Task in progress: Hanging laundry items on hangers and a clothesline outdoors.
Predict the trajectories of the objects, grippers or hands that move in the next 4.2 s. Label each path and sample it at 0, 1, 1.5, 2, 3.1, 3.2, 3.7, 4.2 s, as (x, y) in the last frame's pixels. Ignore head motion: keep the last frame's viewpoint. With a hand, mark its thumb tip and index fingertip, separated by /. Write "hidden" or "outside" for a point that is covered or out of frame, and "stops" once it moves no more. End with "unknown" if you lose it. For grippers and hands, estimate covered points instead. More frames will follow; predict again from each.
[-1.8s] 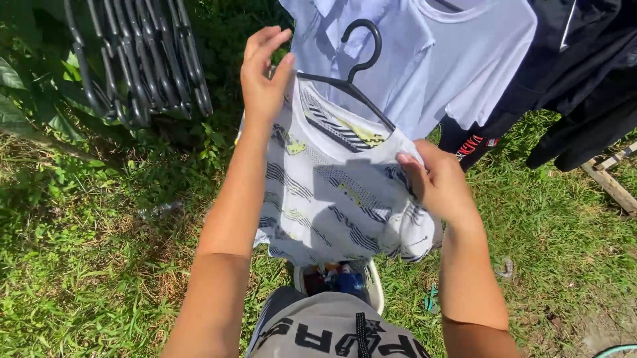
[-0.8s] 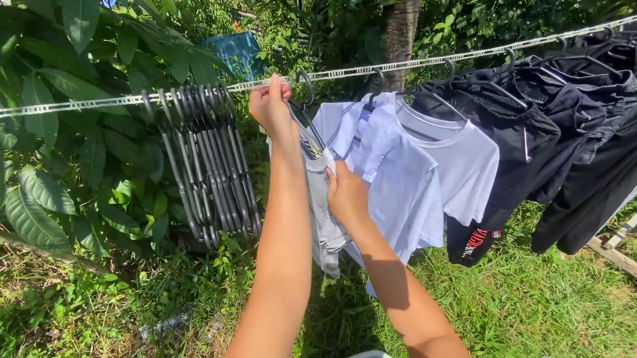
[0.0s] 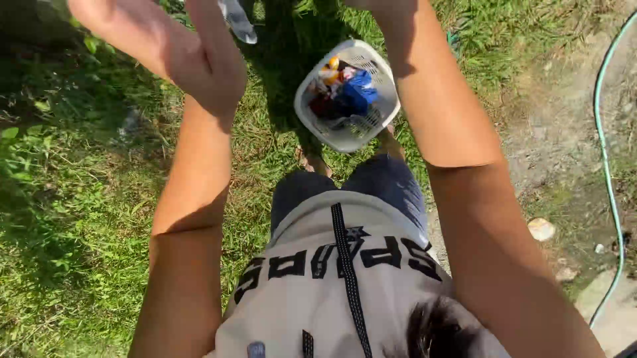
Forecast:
orange and white striped shirt: (330, 70) (330, 70) (327, 103) (352, 80) (393, 130) (388, 128) (395, 181) (383, 120)
white laundry basket: (346, 96) (337, 151) (338, 154) (345, 163) (371, 176) stops
white garment with red and blue print: (333, 82) (336, 160) (345, 162) stops

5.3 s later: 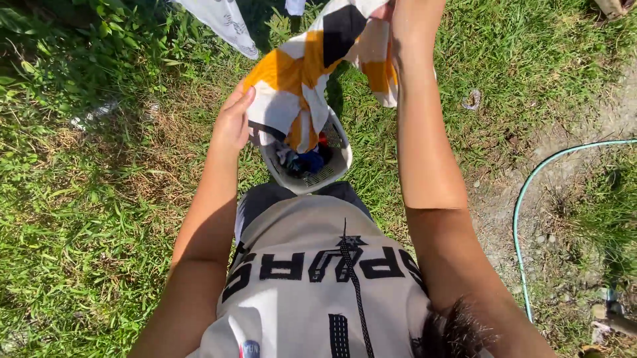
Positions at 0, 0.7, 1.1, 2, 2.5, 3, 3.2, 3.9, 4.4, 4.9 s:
orange and white striped shirt: (309, 75) (300, 89) (295, 111) (176, 136) (181, 139) (194, 147) (186, 135) (171, 65) (230, 124) (238, 113)
black plastic hanger: hidden hidden hidden hidden outside outside outside (219, 36) (231, 32) (226, 72)
left hand: (256, 97)/(263, 76) (201, 77)/(182, 25) (277, 66)/(265, 4) (176, 118)/(178, 103) (161, 116)/(168, 100) (178, 108)/(182, 100) (168, 88)/(180, 78) (185, 33)/(171, 24) (201, 39)/(187, 39) (208, 86)/(196, 89)
right hand: outside (393, 25)/(380, 17) (273, 37)/(257, 23) outside outside outside outside (242, 51)/(214, 25) (278, 120)/(277, 115) (297, 65)/(273, 60)

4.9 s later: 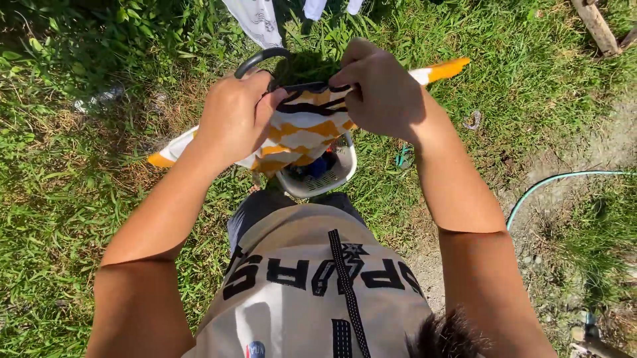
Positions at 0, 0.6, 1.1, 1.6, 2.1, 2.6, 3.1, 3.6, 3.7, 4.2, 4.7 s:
orange and white striped shirt: (299, 127) (310, 120) (317, 137) (271, 131) (213, 66) outside outside outside outside outside outside
black plastic hanger: (294, 87) (341, 67) (332, 57) (264, 56) outside outside outside outside outside outside outside
left hand: (276, 99)/(263, 101) (220, 117)/(206, 88) (215, 101)/(203, 70) (144, 85)/(137, 77) outside outside outside unknown
right hand: (361, 86)/(338, 79) (384, 82)/(377, 69) (388, 71)/(388, 62) (384, 109)/(376, 109) (255, 32)/(263, 34) outside outside outside outside outside outside

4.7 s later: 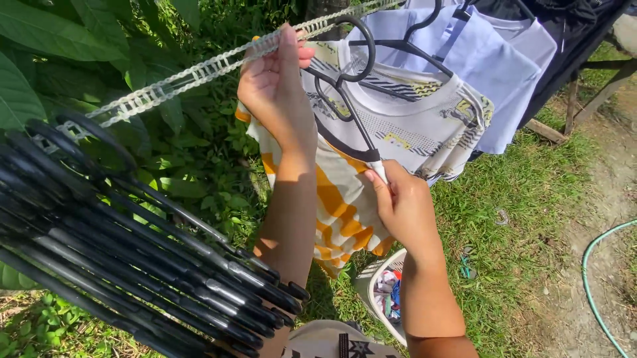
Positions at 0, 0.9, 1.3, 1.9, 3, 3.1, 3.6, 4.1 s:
orange and white striped shirt: (343, 204) (340, 199) (382, 173) (391, 206) (391, 206) (391, 206) hidden hidden
black plastic hanger: (336, 87) (329, 87) (413, 117) hidden hidden hidden hidden hidden
white laundry basket: (390, 296) (390, 296) (390, 296) (390, 296) (329, 288) (320, 294) (324, 287) (316, 295)
white garment with red and blue print: (386, 284) (386, 284) (386, 284) (386, 284) (386, 284) (386, 284) (299, 284) (310, 298)
left hand: (288, 38)/(297, 41) (301, 58)/(296, 39) (368, 153)/(370, 141) (378, 291)/(379, 288) (329, 341)/(316, 333) (302, 336)/(295, 334) (313, 312)/(313, 306) (300, 322)/(302, 321)
right hand: (369, 173)/(378, 176) (357, 160)/(368, 163) (418, 160)/(430, 149) (409, 265)/(412, 255) (308, 322)/(311, 315) (288, 331)/(291, 320) (297, 294)/(316, 276) (319, 307)/(324, 295)

